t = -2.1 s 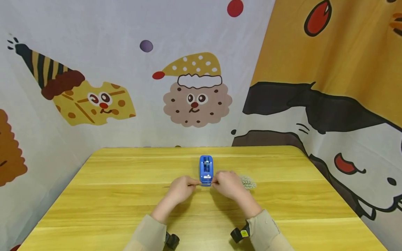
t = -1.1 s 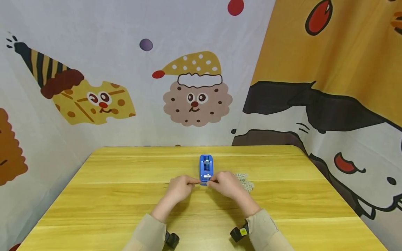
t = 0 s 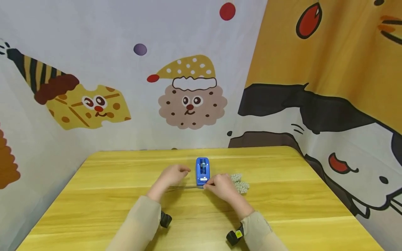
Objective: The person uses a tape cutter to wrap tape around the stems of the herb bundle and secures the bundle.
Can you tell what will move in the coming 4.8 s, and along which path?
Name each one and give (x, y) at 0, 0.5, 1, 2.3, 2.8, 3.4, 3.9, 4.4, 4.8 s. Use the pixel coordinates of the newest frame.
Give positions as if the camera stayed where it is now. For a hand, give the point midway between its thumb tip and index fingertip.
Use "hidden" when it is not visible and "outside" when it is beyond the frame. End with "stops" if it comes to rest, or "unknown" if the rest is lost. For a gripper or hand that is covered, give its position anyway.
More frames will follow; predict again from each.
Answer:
left hand: (191, 172) (197, 159) (200, 162) (200, 161) (199, 161) (198, 162) (191, 185) (191, 188) (191, 185)

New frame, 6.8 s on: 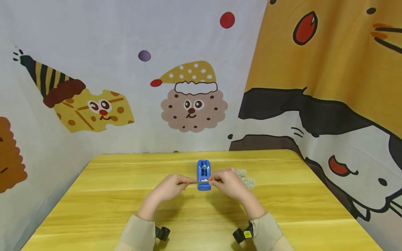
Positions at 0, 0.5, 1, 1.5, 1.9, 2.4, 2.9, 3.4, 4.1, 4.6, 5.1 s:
dried herb bundle: (210, 181) (210, 182) (211, 182) (210, 183) (210, 182) (211, 182) (214, 185) (218, 194) (220, 198) stops
left hand: (193, 183) (193, 183) (194, 184) (193, 184) (193, 184) (193, 184) (195, 186) (194, 198) (190, 203) stops
right hand: (210, 183) (209, 182) (210, 183) (210, 183) (210, 184) (210, 184) (214, 186) (218, 195) (220, 199) stops

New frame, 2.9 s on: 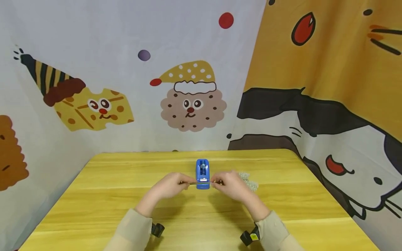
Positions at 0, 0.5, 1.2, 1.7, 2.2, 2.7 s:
dried herb bundle: (213, 183) (217, 192) (218, 196) stops
left hand: (194, 184) (193, 197) (189, 201) (188, 202) stops
right hand: (212, 185) (216, 193) (219, 197) (219, 199) stops

